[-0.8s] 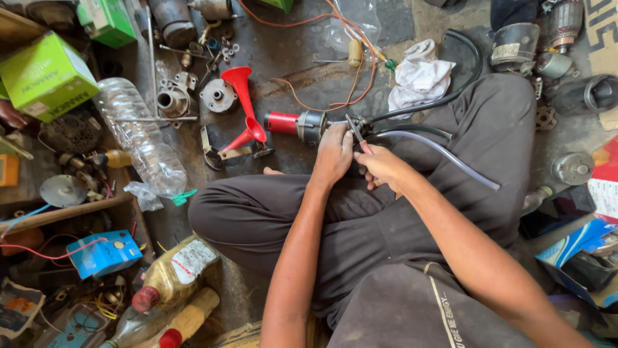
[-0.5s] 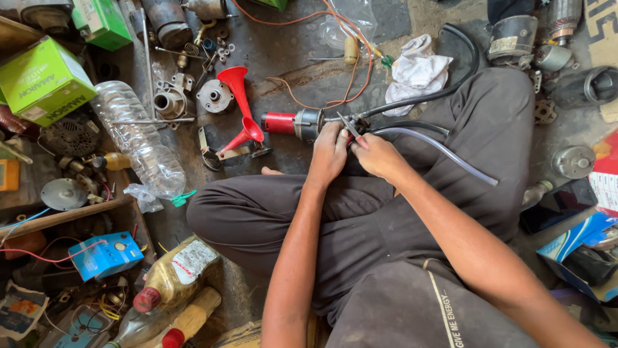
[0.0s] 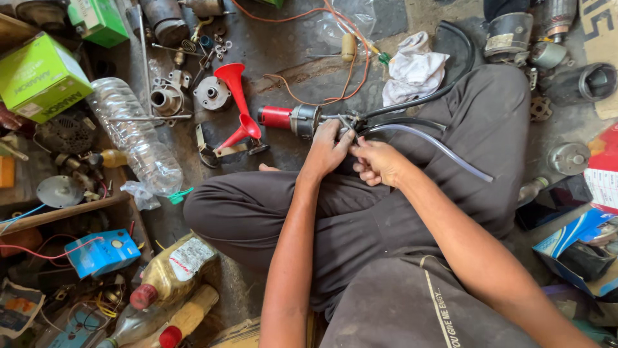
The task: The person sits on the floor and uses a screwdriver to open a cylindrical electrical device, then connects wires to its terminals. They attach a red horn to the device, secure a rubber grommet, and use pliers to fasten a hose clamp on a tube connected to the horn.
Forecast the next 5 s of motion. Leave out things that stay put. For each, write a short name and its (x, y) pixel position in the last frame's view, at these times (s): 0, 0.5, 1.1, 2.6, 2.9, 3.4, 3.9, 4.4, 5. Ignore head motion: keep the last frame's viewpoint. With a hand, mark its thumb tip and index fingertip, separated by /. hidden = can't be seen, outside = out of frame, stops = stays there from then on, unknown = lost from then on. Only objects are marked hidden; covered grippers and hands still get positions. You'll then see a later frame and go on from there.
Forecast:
red-handled pliers: (355, 135) (357, 143) (410, 126) (388, 98) (388, 98) (388, 98) hidden hidden outside
tee connector with short clear tubes: hidden hidden hidden (460, 131) (455, 149) (272, 82) (279, 108) (322, 140) (330, 144)
red and silver cylindrical compressor: (290, 119) (291, 112) (293, 127) (258, 124) stops
red horn trumpet with dark base: hidden (346, 137) (351, 140) hidden (303, 164) stops
black rubber hose: (444, 90) (444, 90) (429, 111) hidden hidden hidden hidden hidden hidden
left hand: (350, 133)/(340, 132) (348, 141)/(342, 126) (350, 149)/(342, 118) (343, 117)/(321, 91) (446, 176)/(454, 153) (285, 92)/(287, 71) (297, 128)/(315, 100) (332, 160)/(328, 131) (332, 160)/(338, 118)
right hand: (350, 149)/(358, 154) (354, 148)/(354, 157) (403, 145)/(426, 143) (510, 97)/(486, 92) (485, 108)/(462, 90) (369, 67)/(371, 55) (378, 68)/(379, 61) (403, 71)/(405, 68) (485, 62)/(502, 3)

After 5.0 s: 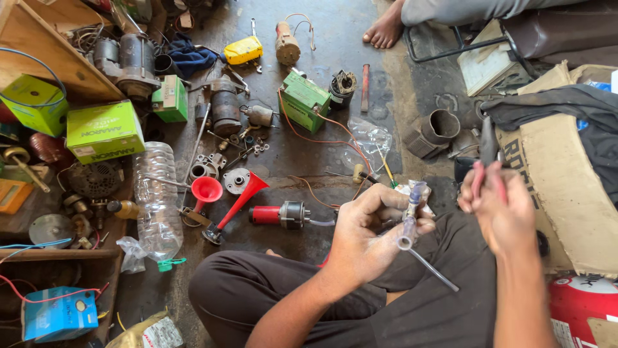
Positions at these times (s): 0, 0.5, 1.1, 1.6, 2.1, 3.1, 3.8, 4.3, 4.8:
red-handled pliers: (489, 162) (477, 249) (473, 260) (466, 256) (466, 250) (453, 253) (450, 249) (454, 262) (457, 263)
tee connector with short clear tubes: (411, 213) (430, 227) (437, 225) (429, 214) (432, 222) (425, 216) (420, 214) (429, 221) (434, 207)
left hand: (415, 221)/(417, 199) (433, 239)/(423, 218) (435, 236)/(434, 209) (434, 227)/(434, 205) (445, 236)/(442, 217) (438, 228)/(432, 232) (435, 227)/(435, 219) (444, 239)/(429, 249) (438, 226)/(421, 229)
right hand: (477, 198)/(485, 168) (485, 262)/(476, 243) (481, 270)/(476, 259) (474, 265)/(468, 248) (470, 252)/(471, 242) (462, 266)/(455, 246) (457, 264)/(454, 241) (463, 270)/(456, 254) (451, 283)/(451, 285)

